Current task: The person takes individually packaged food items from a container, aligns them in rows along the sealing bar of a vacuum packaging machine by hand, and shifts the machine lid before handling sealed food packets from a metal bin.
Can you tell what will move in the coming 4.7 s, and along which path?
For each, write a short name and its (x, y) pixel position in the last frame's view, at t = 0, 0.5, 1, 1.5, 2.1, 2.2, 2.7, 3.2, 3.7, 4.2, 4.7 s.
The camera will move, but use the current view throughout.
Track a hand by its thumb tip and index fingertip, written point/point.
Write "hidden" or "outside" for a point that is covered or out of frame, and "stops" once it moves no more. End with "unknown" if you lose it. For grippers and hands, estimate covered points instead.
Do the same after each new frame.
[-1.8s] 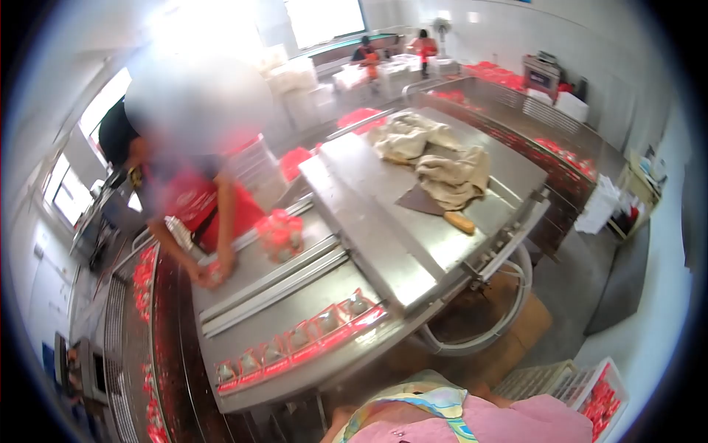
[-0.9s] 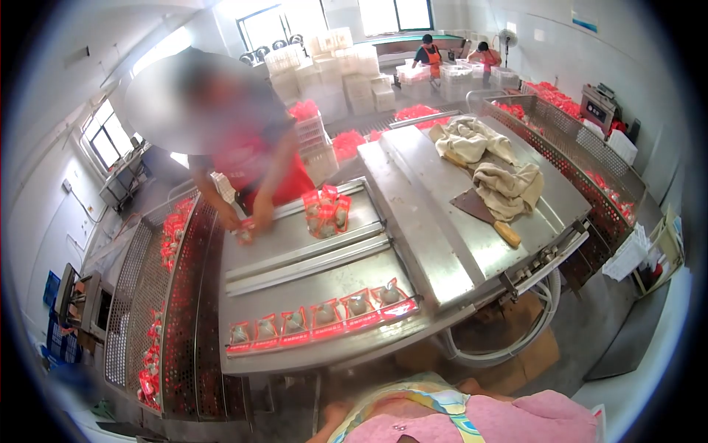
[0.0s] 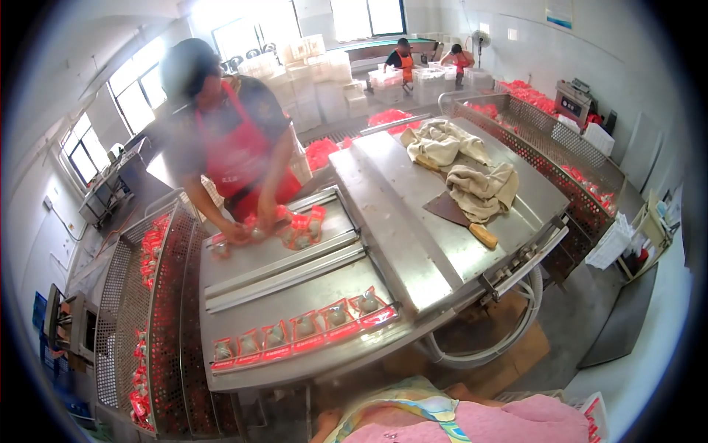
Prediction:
right hand: (439, 396)/(442, 394) (440, 398)/(441, 394) (440, 396)/(441, 394) (439, 393)/(442, 395) (438, 393)/(440, 395) (438, 394)/(440, 396) (437, 393)/(440, 396) (437, 394)/(439, 396) (438, 393)/(439, 391) outside outside

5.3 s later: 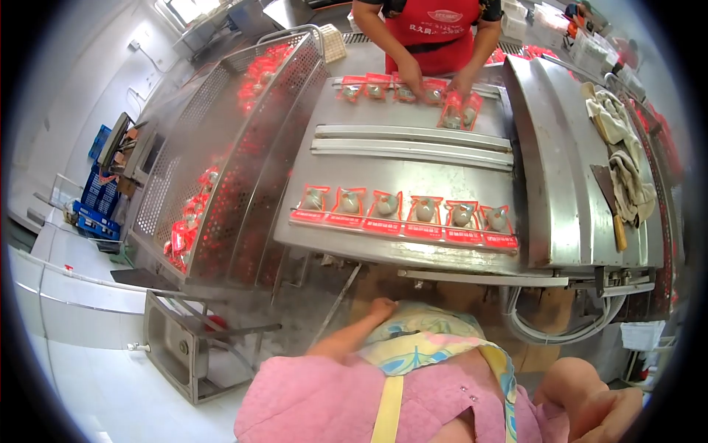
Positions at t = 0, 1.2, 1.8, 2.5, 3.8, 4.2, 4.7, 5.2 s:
left hand: (398, 303)/(393, 306) (390, 306)/(385, 308) (442, 279)/(441, 234) unknown

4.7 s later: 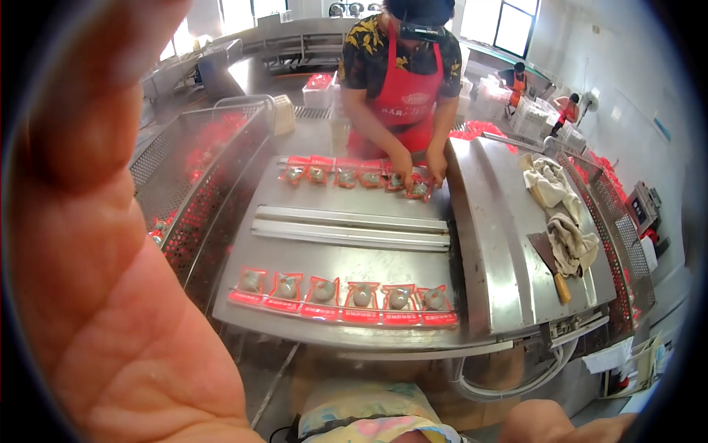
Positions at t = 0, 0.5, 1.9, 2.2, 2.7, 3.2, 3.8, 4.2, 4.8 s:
left hand: outside/(151, 49) outside/(116, 77) unknown
right hand: (571, 380)/(569, 325) (568, 406)/(571, 346) outside/(569, 426) (573, 434)/(548, 410) (555, 399)/(523, 378) (521, 378)/(492, 366) (491, 366)/(477, 361) (482, 360)/(472, 356) (501, 351)/(493, 350)

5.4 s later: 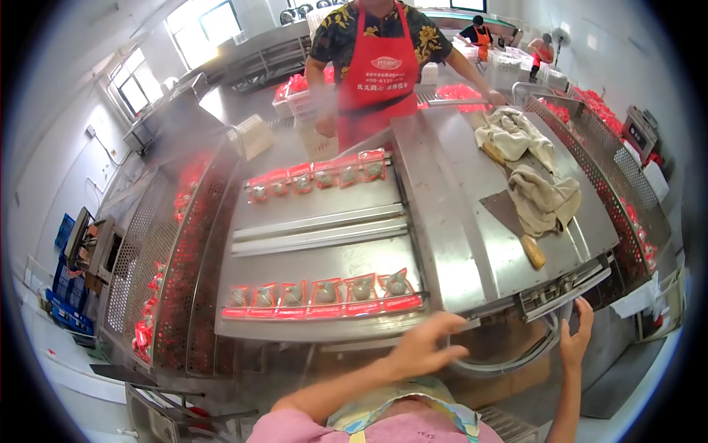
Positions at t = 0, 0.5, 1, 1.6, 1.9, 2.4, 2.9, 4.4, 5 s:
stainless steel vacuum machine lid: (503, 205) (501, 191) (424, 172) (288, 240) (297, 245) (335, 247) (324, 227) stops
bunch of sealed red food packets: hidden hidden hidden (530, 263) (530, 263) (530, 263) (530, 263) (550, 245) (574, 212)
left hand: (460, 351)/(465, 322) (556, 321)/(558, 301) (515, 360)/(505, 343) (254, 363)/(253, 359) (264, 359)/(259, 354) (277, 355)/(265, 353) (487, 326)/(475, 295) (556, 244)/(537, 244) (580, 200)/(570, 200)
right hand: (570, 324)/(578, 302) (600, 276)/(601, 272) (591, 283)/(600, 288) (352, 373)/(367, 363) (343, 369)/(356, 361) (345, 368)/(352, 357) (509, 340)/(512, 312) (576, 227)/(562, 231) (586, 202)/(575, 200)

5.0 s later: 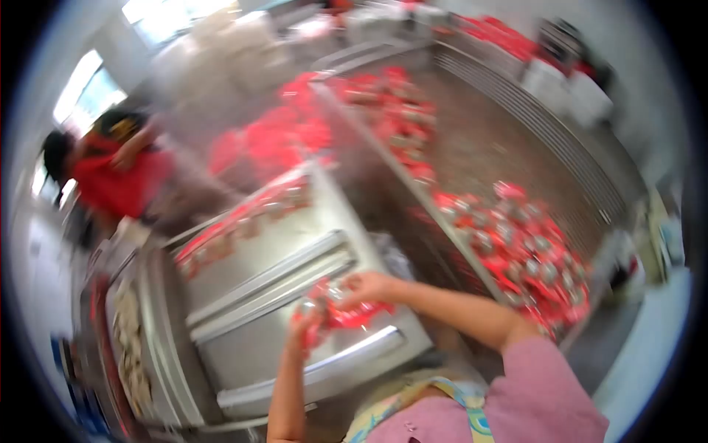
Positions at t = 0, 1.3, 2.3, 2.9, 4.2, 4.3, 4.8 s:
bunch of sealed red food packets: (338, 307) (539, 227) hidden hidden hidden hidden hidden
left hand: (312, 314)/(318, 298) (512, 221)/(506, 204) outside outside unknown
right hand: (341, 304)/(340, 285) (575, 251)/(585, 236) outside/(455, 435) unknown

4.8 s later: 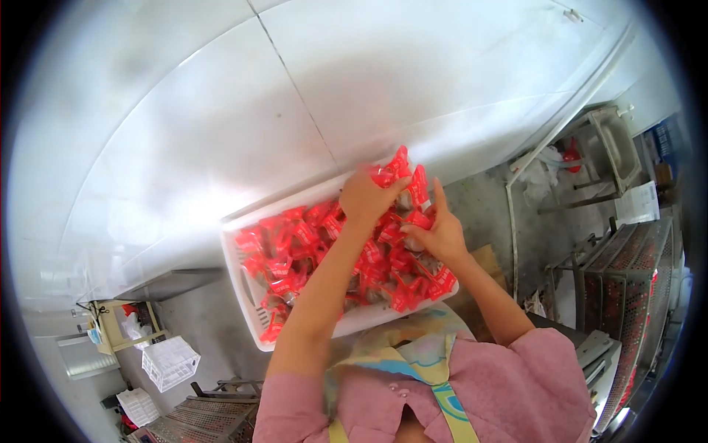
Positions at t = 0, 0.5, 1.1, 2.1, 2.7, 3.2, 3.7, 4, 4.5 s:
bunch of unsealed red food packets: (389, 172) (339, 205) outside outside stops
bunch of unsealed red food packets: (416, 199) (410, 212) (276, 404) outside stops
left hand: (405, 178)/(372, 168) (319, 211)/(318, 207) outside outside outside outside stops
right hand: (409, 227)/(438, 181) (409, 217)/(412, 208) (276, 409)/(270, 416) outside outside outside outside outside outside

